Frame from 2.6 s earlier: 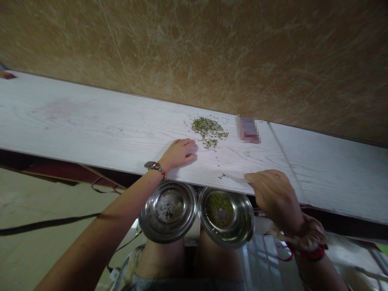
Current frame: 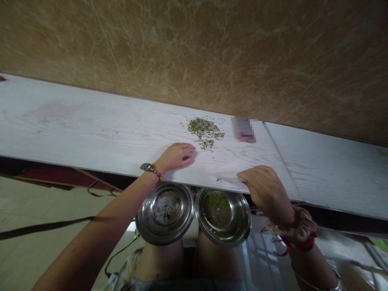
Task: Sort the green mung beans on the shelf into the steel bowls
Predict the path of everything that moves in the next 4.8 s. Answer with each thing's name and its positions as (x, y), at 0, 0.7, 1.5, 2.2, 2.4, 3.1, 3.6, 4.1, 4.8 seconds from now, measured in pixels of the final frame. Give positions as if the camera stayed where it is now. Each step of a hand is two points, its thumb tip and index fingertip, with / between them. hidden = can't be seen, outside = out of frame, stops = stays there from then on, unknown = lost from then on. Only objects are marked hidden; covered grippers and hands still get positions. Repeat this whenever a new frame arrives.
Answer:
translucent plastic scraper card: (229, 178) (235, 176) (237, 176) (232, 160) (222, 175) (228, 160) (224, 165) (225, 169) (224, 172)
left hand: (191, 158)/(195, 154) (195, 169)/(202, 163) (195, 163)/(199, 158) (194, 161)/(197, 154) stops
right hand: (244, 179)/(234, 179) (252, 180)/(240, 178) (255, 180)/(243, 177) (247, 162)/(238, 161) (237, 181)/(224, 178) (241, 161)/(233, 160) (240, 168)/(228, 167) (243, 172)/(230, 171) (239, 174)/(228, 174)

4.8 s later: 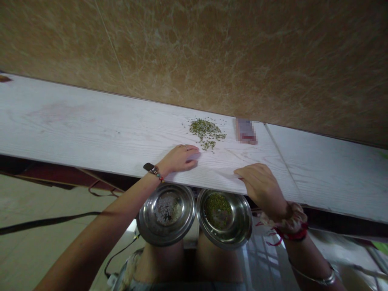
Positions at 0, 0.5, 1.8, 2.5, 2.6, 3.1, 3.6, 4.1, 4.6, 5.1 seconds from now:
translucent plastic scraper card: (226, 174) (237, 185) (233, 149) (225, 144) (226, 145) (226, 144) stops
right hand: (241, 175)/(230, 175) (251, 188)/(241, 188) (243, 150)/(236, 147) (233, 144)/(227, 142) (235, 145)/(229, 143) (235, 144)/(229, 142) (235, 144)/(228, 142) (233, 141)/(227, 139) (236, 140)/(230, 138) (236, 142)/(230, 140)

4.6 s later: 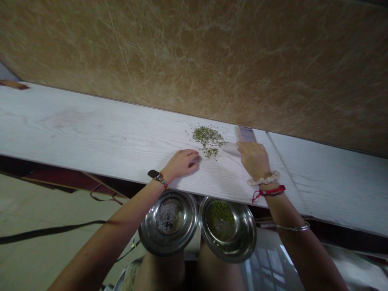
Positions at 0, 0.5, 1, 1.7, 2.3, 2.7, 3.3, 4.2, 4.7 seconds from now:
translucent plastic scraper card: (230, 149) (232, 151) (232, 163) (227, 159) (222, 160) (219, 160) (217, 160) (219, 161) (217, 166)
right hand: (239, 148)/(234, 146) (240, 151)/(234, 148) (242, 164)/(236, 162) (237, 160)/(230, 158) (232, 159)/(225, 158) (229, 160)/(221, 158) (227, 160)/(220, 158) (229, 160)/(221, 159) (228, 164)/(220, 163)

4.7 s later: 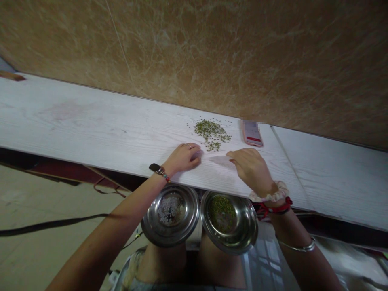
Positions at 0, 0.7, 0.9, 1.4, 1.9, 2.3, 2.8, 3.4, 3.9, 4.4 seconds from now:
translucent plastic scraper card: (219, 160) (232, 163) (245, 156) (226, 164) (248, 153) (229, 159) (240, 164) (235, 169) (212, 166) (216, 159)
left hand: (197, 159)/(200, 152) (197, 159)/(200, 153) (197, 158)/(200, 153) (198, 159)/(201, 154) (197, 159)/(201, 153) (196, 158)/(200, 153) (191, 155)/(196, 150) (168, 149)/(172, 145) (159, 146)/(164, 142) (155, 144)/(157, 141)
right hand: (231, 158)/(222, 157) (248, 162)/(239, 162) (256, 158)/(250, 155) (236, 168)/(229, 166) (257, 157)/(253, 152) (237, 162)/(232, 160) (251, 158)/(245, 155) (234, 153)/(236, 144) (217, 149)/(213, 146) (219, 145)/(215, 137)

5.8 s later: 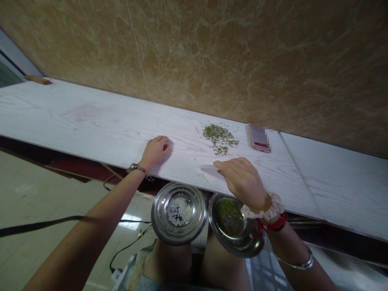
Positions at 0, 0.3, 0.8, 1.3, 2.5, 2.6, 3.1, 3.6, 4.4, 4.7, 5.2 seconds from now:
translucent plastic scraper card: (209, 169) (213, 166) (170, 188) (215, 158) (239, 153) (239, 150) (237, 156) (240, 162) (245, 160) stops
left hand: (167, 146)/(169, 143) (167, 146)/(169, 142) (167, 146)/(169, 143) (167, 146)/(169, 143) (191, 149)/(193, 142) stops
right hand: (222, 169)/(211, 166) (222, 170)/(215, 164) (182, 193)/(176, 185) (223, 161)/(216, 155) (252, 154)/(243, 153) (249, 151)/(241, 150) (250, 158)/(241, 158) (255, 166)/(244, 165) (258, 161)/(247, 158) stops

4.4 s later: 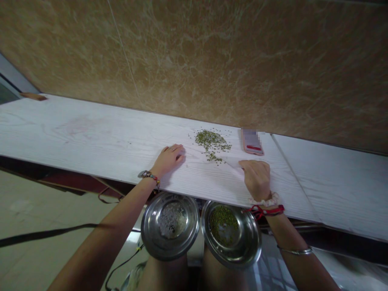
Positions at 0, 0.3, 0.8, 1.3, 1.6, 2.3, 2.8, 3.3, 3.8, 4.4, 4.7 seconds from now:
translucent plastic scraper card: (233, 166) (235, 167) (233, 165) (231, 165) (234, 167) (229, 169) (233, 168) (238, 171) (239, 170) (237, 174) (238, 175)
right hand: (246, 166)/(235, 164) (246, 168)/(236, 166) (247, 167)/(236, 166) (246, 169)/(237, 169) (247, 170)/(238, 170) (246, 171)/(235, 172) (246, 171)/(236, 171) (251, 171)/(241, 170) (254, 174)/(243, 171) (252, 178)/(240, 175) (252, 179)/(241, 176)

